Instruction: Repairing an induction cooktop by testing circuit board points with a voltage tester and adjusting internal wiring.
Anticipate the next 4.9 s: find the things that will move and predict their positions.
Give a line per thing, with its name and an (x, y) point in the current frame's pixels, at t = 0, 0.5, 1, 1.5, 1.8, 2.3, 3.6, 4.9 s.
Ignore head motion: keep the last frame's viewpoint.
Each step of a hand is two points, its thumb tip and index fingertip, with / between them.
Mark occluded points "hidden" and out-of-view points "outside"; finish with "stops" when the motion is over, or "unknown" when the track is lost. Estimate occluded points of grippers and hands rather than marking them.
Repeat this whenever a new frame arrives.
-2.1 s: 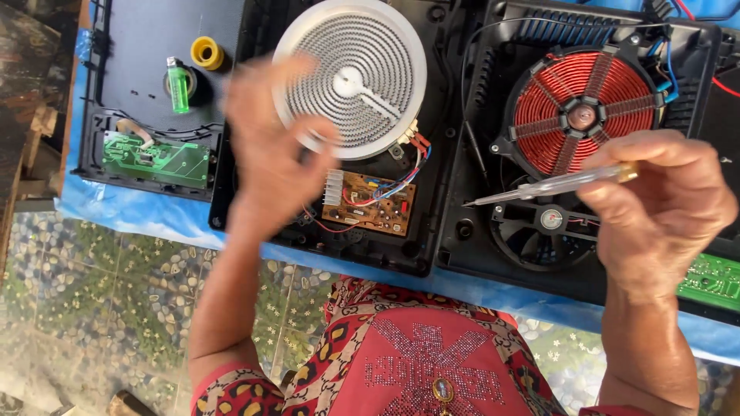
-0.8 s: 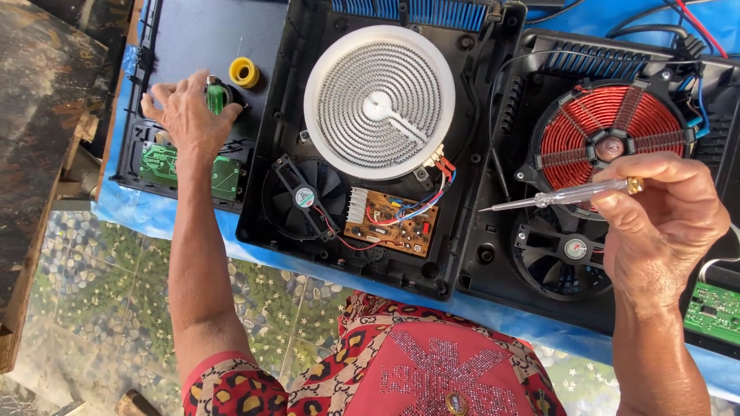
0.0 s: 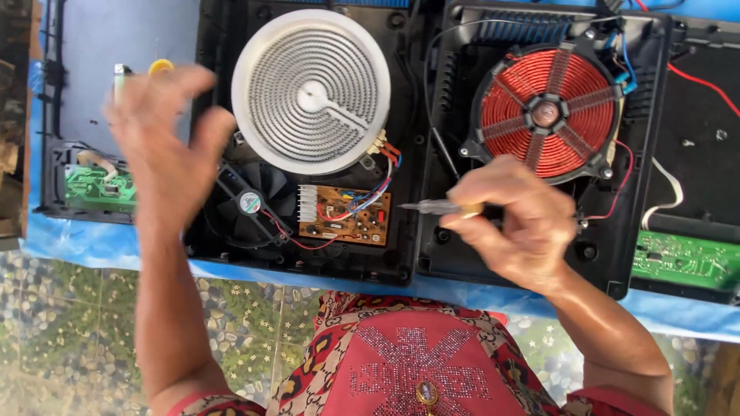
clear voltage tester screwdriver: (442, 208) (414, 251) (393, 256) (391, 257) (393, 255) (387, 257) (380, 256) (381, 249)
left hand: (231, 117)/(207, 78) (405, 239)/(403, 228) (386, 242)/(383, 244) (384, 247)/(379, 250) (386, 242)/(381, 247) (384, 243)/(380, 249) (385, 244)/(372, 248) (375, 236)/(363, 252)
right hand: (447, 219)/(463, 198) (405, 245)/(404, 241) (383, 252)/(381, 248) (379, 256)/(377, 250) (381, 255)/(378, 248) (378, 255)/(373, 250) (365, 258)/(358, 257) (370, 253)/(369, 237)

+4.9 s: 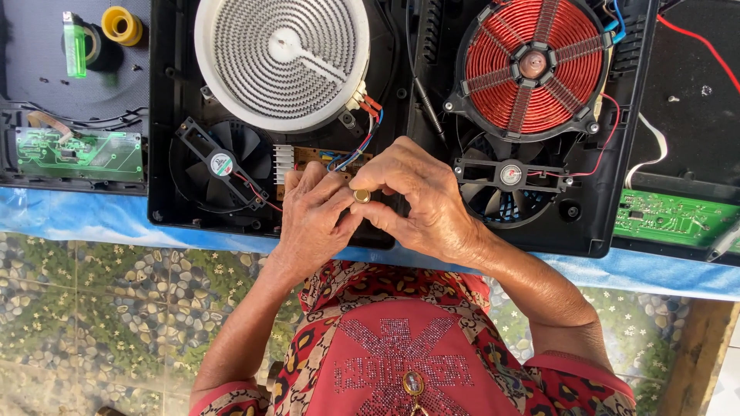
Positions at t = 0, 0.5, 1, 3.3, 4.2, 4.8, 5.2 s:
clear voltage tester screwdriver: (362, 196) (369, 214) (373, 224) (401, 311) (282, 206) (274, 192) (263, 191)
left hand: (358, 192)/(346, 210) (351, 194)/(350, 209) (348, 181)/(359, 194) (212, 116)/(207, 111) (246, 205)/(241, 194) (250, 197)/(244, 186) (266, 190)/(260, 183)
right hand: (351, 201)/(349, 183) (366, 210)/(351, 206) (374, 225)/(361, 221) (204, 357)/(222, 364) (273, 213)/(259, 193) (266, 200)/(247, 185) (253, 198)/(250, 188)

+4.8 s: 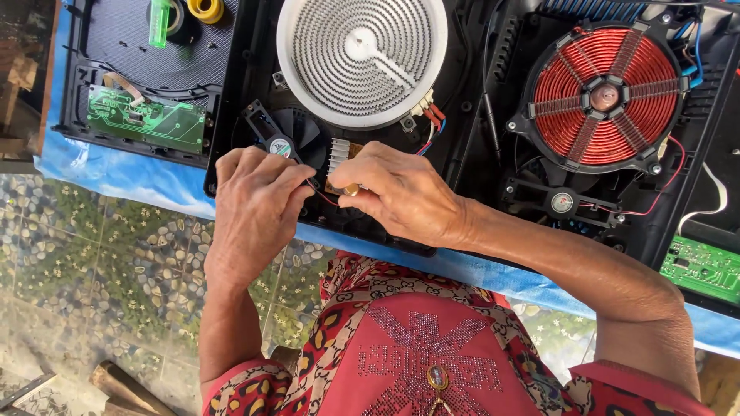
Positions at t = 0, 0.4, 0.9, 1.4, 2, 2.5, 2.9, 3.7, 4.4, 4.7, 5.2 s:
clear voltage tester screwdriver: (349, 190) (335, 186) (331, 191) (329, 194) (322, 190) (307, 173) (297, 161) (302, 177) hidden hidden hidden
left hand: (313, 188)/(310, 177) (328, 184)/(324, 176) (327, 191)/(319, 187) (325, 191)/(318, 191) (332, 194)/(322, 193) (319, 175)/(314, 177) (308, 166)/(302, 193) (318, 182)/(309, 179) (322, 182)/(310, 193) (318, 183)/(309, 199) (324, 192)/(318, 196)
right hand: (338, 195)/(327, 179) (323, 191)/(324, 181) (320, 197)/(318, 187) (324, 197)/(321, 191) (312, 196)/(326, 186) (285, 186)/(295, 173) (282, 177)/(292, 159) (298, 181)/(284, 180) (314, 172)/(306, 166) (322, 183)/(319, 183) (328, 181)/(334, 182)

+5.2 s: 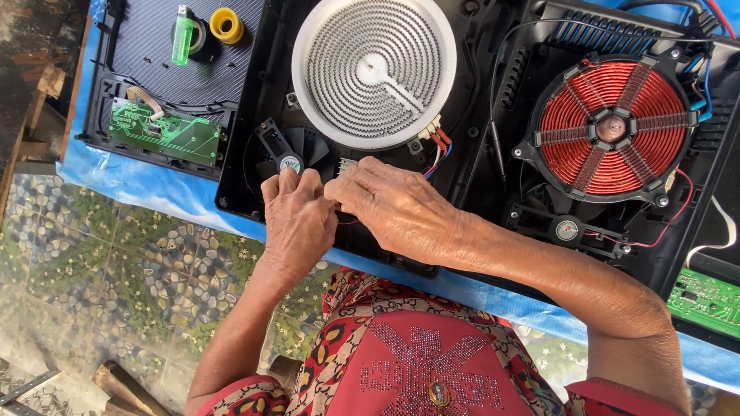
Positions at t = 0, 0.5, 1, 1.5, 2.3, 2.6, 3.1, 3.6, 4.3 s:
clear voltage tester screwdriver: hidden (346, 207) (351, 216) (364, 206) (370, 207) (369, 205) (370, 208) (388, 194) (430, 201)
right hand: (336, 200)/(341, 201) (348, 205)/(349, 205) (357, 212)/(358, 214) (367, 208)/(362, 202) (375, 209)/(368, 197) (382, 202)/(370, 196) (382, 208)/(374, 203) (403, 189)/(391, 180) (353, 231)/(359, 214)

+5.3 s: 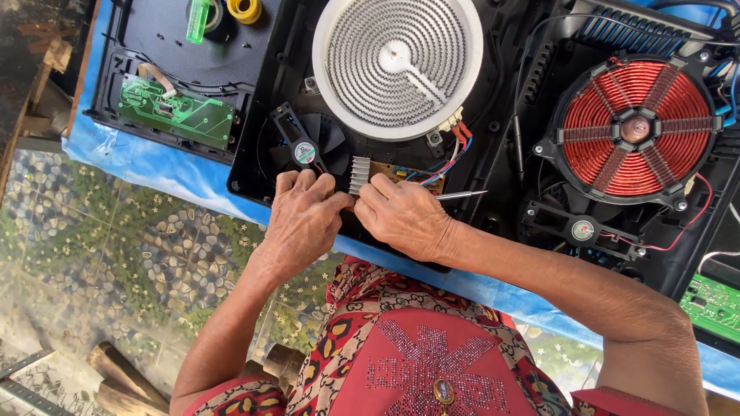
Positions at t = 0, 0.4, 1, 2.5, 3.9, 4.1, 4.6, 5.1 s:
clear voltage tester screwdriver: (432, 199) (435, 199) (434, 198) (432, 201) (475, 202) (475, 203) (482, 202) (521, 198)
green lighter: (199, 16) (199, 16) (199, 16) (199, 16) (199, 16) (198, 2) outside outside
black tape roll: (213, 18) (213, 18) (213, 18) (213, 18) (213, 18) (213, 18) (214, 0) outside
thin red and black fan wire: (351, 208) (352, 207) (351, 206) (352, 210) (356, 204) (358, 206) (359, 206) (375, 212)
left hand: (338, 210)/(340, 209) (350, 210)/(342, 206) (341, 198)/(335, 199) (337, 211)/(340, 211) (220, 31)/(225, 29) (202, 18)/(189, 4) (222, 14)/outside outside
right hand: (358, 205)/(371, 204) (360, 207)/(373, 208) (362, 204)/(373, 206) (357, 216)/(366, 203) (392, 208)/(389, 197) (398, 207)/(399, 187) (399, 206)/(406, 188) (428, 195)/(429, 178)

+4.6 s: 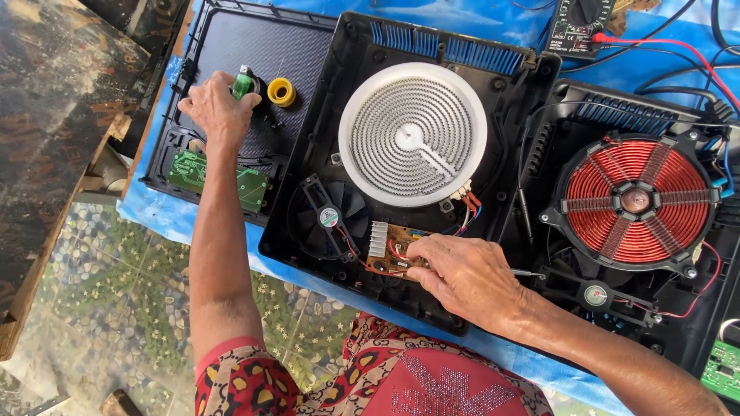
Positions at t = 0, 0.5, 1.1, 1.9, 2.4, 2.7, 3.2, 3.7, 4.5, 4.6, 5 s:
clear voltage tester screwdriver: (486, 269) (519, 270) (548, 255) (540, 265) (492, 275) (481, 279) (490, 285) (486, 290) (494, 280) (493, 277) (502, 270)
brown circuit board with heatsink: (407, 251) (411, 257) (411, 257) (420, 262) (415, 261) stops
thin red and black fan wire: (372, 267) (386, 274) stops
left hand: (258, 97)/(232, 83) (245, 70)/(219, 54) (405, 259)/(397, 235) (423, 250)/(408, 254) (384, 267)/(375, 254) (384, 271)/(374, 259) (384, 269)/(376, 249) (366, 262)/(355, 238) (381, 257)/(387, 220) (383, 253)/(388, 216) (388, 255)/(389, 219)
right hand: (409, 271)/(415, 255) (434, 264)/(434, 249) (528, 258)/(519, 226) (534, 269)/(546, 240) (466, 272)/(468, 255) (462, 278)/(467, 262) (476, 282)/(487, 277) (479, 297)/(497, 303) (486, 278)/(502, 280) (486, 278)/(501, 279) (493, 267)/(515, 272)

